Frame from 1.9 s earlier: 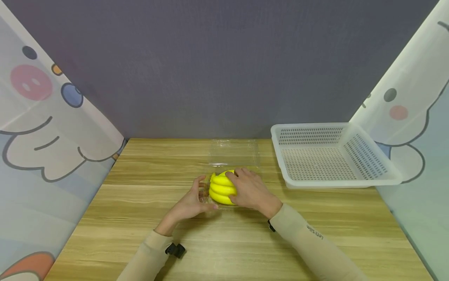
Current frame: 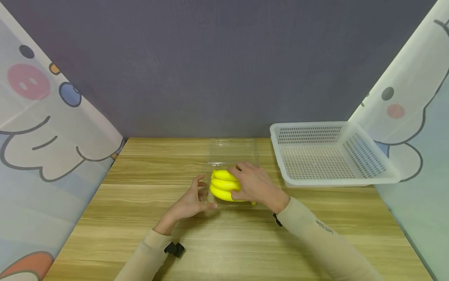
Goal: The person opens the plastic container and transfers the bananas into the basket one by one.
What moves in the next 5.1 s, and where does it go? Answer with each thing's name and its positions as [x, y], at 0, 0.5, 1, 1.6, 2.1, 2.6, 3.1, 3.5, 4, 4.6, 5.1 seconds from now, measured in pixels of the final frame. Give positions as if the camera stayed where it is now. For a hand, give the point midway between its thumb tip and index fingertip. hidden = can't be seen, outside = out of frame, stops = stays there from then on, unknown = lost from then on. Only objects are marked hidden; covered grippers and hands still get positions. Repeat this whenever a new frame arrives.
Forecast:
bunch of three yellow bananas: [231, 186] [232, 185] [233, 184] [237, 180] [244, 174] [251, 166] [257, 160] [262, 158] [272, 155] [286, 150] [298, 149]
right hand: [229, 184] [232, 182] [234, 181] [239, 177] [246, 170] [256, 162] [261, 157] [266, 154] [277, 150] [291, 145] [303, 143]

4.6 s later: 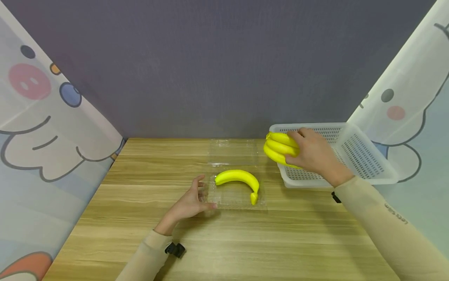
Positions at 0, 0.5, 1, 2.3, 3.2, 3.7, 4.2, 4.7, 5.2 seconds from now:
bunch of three yellow bananas: [286, 151] [298, 150] [309, 151] [327, 154] [336, 155] [338, 159] stops
right hand: [291, 146] [303, 144] [314, 145] [333, 146] [343, 148] [345, 152] [345, 156] [345, 157] [343, 151]

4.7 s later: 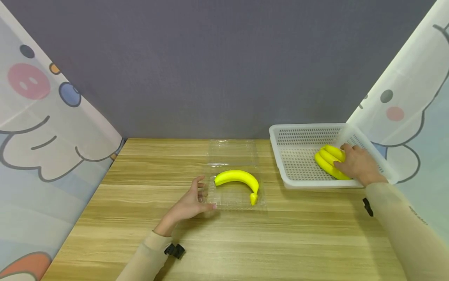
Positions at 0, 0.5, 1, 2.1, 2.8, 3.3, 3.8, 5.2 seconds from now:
right hand: [345, 157] [343, 151] [336, 149] [314, 152] [297, 152] [291, 154] [284, 156] [254, 158]

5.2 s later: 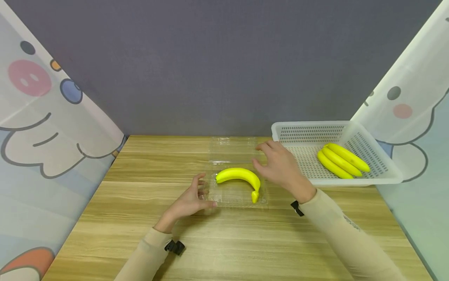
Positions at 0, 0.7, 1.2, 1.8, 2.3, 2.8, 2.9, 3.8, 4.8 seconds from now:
single yellow banana: [242, 173] [242, 173] [242, 173] [241, 174] [240, 175] [237, 177] [237, 178] stops
right hand: [255, 156] [244, 161] [239, 164] [235, 173] [234, 175] [229, 180] [228, 181] [224, 181] [223, 182]

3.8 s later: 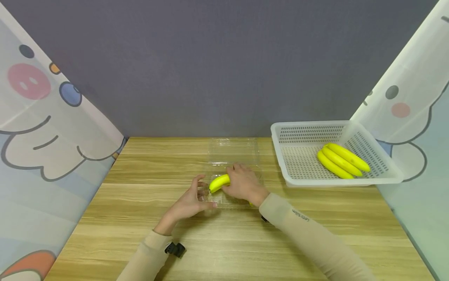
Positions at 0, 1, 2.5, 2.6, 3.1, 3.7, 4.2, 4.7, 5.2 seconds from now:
single yellow banana: [234, 180] [234, 180] [235, 178] [236, 178] [237, 175] [238, 172] [240, 166] [243, 161] [250, 157]
right hand: [224, 182] [223, 183] [225, 182] [225, 181] [226, 177] [228, 174] [230, 168] [235, 165] [242, 159]

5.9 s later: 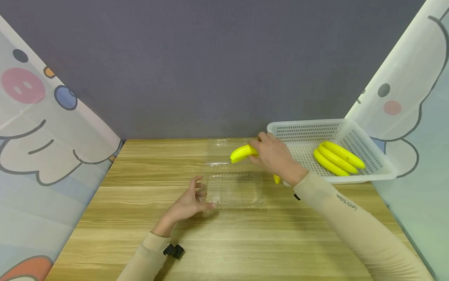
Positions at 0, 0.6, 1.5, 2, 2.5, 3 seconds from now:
single yellow banana: [257, 150] [268, 145] [286, 140] [298, 141] [307, 142] [310, 141]
right hand: [250, 152] [261, 146] [282, 140] [294, 141] [303, 141] [306, 141]

